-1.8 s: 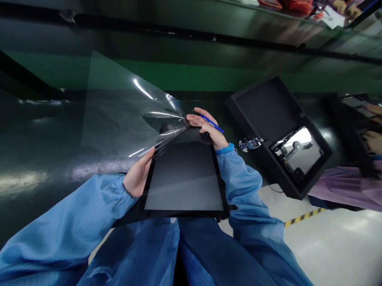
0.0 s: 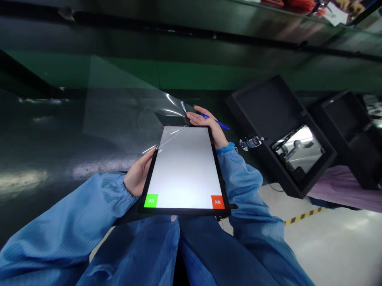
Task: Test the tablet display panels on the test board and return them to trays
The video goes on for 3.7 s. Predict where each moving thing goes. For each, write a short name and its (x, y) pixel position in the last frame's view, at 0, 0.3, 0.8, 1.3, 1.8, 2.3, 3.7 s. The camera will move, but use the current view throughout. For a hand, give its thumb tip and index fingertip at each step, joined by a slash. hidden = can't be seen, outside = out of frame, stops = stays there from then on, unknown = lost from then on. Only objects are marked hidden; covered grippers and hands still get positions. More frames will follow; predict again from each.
tablet display panel: (186, 168) (185, 169) (180, 159) (177, 158) (175, 156) (183, 158) (198, 159)
blue pen: (215, 121) (217, 121) (264, 138) (201, 179) (188, 216) (240, 166) (218, 162)
left hand: (154, 152)/(175, 152) (155, 152)/(174, 152) (154, 147)/(172, 147) (152, 147)/(170, 143) (152, 146)/(170, 141) (147, 148)/(164, 142) (147, 136)/(148, 135)
right hand: (201, 121)/(195, 108) (205, 114)/(196, 106) (236, 123)/(241, 107) (188, 170)/(181, 168) (169, 210)/(171, 210) (233, 155)/(232, 158) (212, 164)/(217, 158)

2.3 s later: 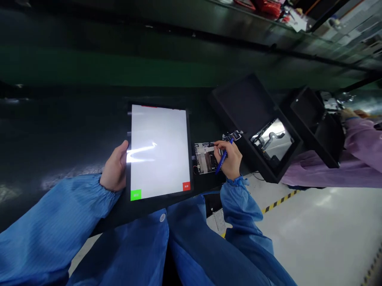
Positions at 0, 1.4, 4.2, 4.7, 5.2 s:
tablet display panel: (159, 152) (153, 154) (2, 37) stops
tablet display panel: (272, 141) (272, 141) (296, 144) (318, 148) (170, 148)
blue pen: (223, 158) (204, 157) (273, 162) (322, 166) (198, 185)
left hand: (129, 147)/(147, 140) (127, 135)/(130, 134) unknown
right hand: (217, 148)/(216, 151) (198, 159)/(202, 152) (272, 159)/(272, 147) (320, 145)/(316, 139) (184, 177)/(179, 173)

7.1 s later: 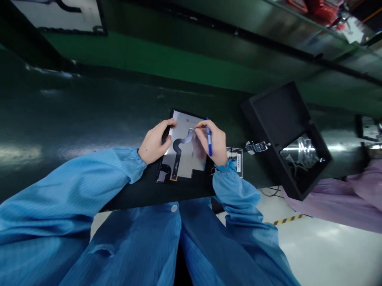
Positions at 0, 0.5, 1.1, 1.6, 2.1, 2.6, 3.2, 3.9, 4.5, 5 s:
tablet display panel: (184, 146) (191, 151) (191, 149) (193, 149) (188, 148) (186, 146) (186, 146) (185, 146) (184, 147) (191, 152)
blue pen: (209, 138) (242, 154) (226, 173) (236, 176) (241, 171) (239, 172) (238, 172) (236, 171) (223, 166) (227, 173)
left hand: (169, 137)/(178, 124) (208, 155)/(210, 150) (211, 150)/(208, 152) (204, 160)/(216, 157) (211, 161)/(213, 160) (209, 159)/(210, 159) (211, 160)/(210, 160) (210, 160)/(210, 160) (210, 159)/(209, 162) (168, 156)/(165, 138)
right hand: (197, 130)/(198, 129) (221, 149)/(232, 150) (211, 159)/(215, 162) (217, 163)/(227, 163) (231, 159)/(231, 156) (232, 159)/(231, 156) (231, 158)/(230, 156) (228, 159)/(229, 156) (216, 159)/(218, 154) (209, 182)/(217, 150)

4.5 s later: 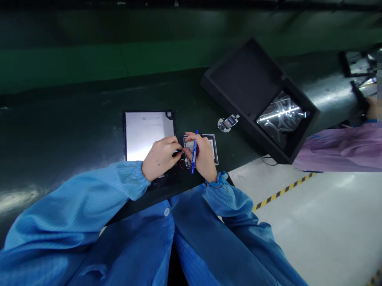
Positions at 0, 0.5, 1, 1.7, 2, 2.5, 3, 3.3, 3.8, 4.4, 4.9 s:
tablet display panel: (151, 145) (150, 150) (158, 142) (147, 141) (146, 145) (148, 146) (151, 144) (148, 144) (147, 142) (158, 149) (156, 148)
blue pen: (195, 153) (195, 160) (208, 150) (200, 148) (216, 146) (214, 146) (203, 157) (182, 157) (182, 157) (185, 157) (216, 154)
left hand: (179, 150)/(181, 152) (114, 163)/(116, 143) (104, 122)/(148, 132) (114, 136)/(137, 133) (111, 138)/(129, 135) (115, 138)/(132, 136) (115, 142)/(134, 135) (115, 140)/(133, 133) (113, 140)/(130, 137) (124, 149)/(139, 148) (124, 149)/(141, 149)
right hand: (186, 148)/(186, 142) (181, 174)/(177, 139) (187, 150)/(192, 117) (188, 129)/(189, 111) (209, 139)/(207, 143) (207, 139)/(207, 146) (187, 147)/(195, 128) (170, 149)/(183, 119) (166, 151)/(184, 120) (169, 140)/(178, 148) (185, 142)/(194, 152)

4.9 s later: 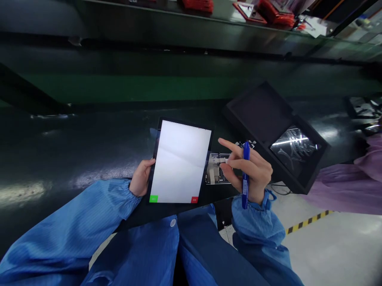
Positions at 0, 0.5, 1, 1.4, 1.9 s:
tablet display panel: (180, 162) (182, 166) (183, 170) (189, 164) (187, 162)
blue pen: (245, 175) (225, 138) (218, 125) (214, 125) (214, 125)
right hand: (217, 161)/(224, 170) (202, 141)/(209, 121) (208, 112)/(200, 111) (205, 112)/(197, 116) (207, 110)/(196, 118)

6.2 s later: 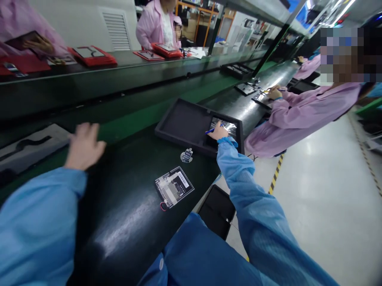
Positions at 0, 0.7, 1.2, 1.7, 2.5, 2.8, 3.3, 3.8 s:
tablet display panel: (224, 132) (250, 132) (179, 147) (120, 209) (122, 202) (121, 203) (119, 203) (109, 210)
blue pen: (211, 131) (264, 120) (232, 151) (183, 184) (151, 226) (155, 213) (129, 182) (153, 187)
left hand: (105, 138)/(97, 124) (179, 141)/(177, 134) (144, 140)/(156, 140) (98, 202)/(98, 196) (101, 210)/(99, 190) (100, 211)/(99, 191) (99, 213)/(99, 192) (138, 204)/(140, 194)
right hand: (206, 133)/(220, 122) (257, 129)/(262, 130) (202, 147)/(204, 140) (166, 176)/(165, 175) (128, 227)/(138, 230) (128, 217)/(143, 218) (118, 188)/(118, 185) (134, 199)/(149, 193)

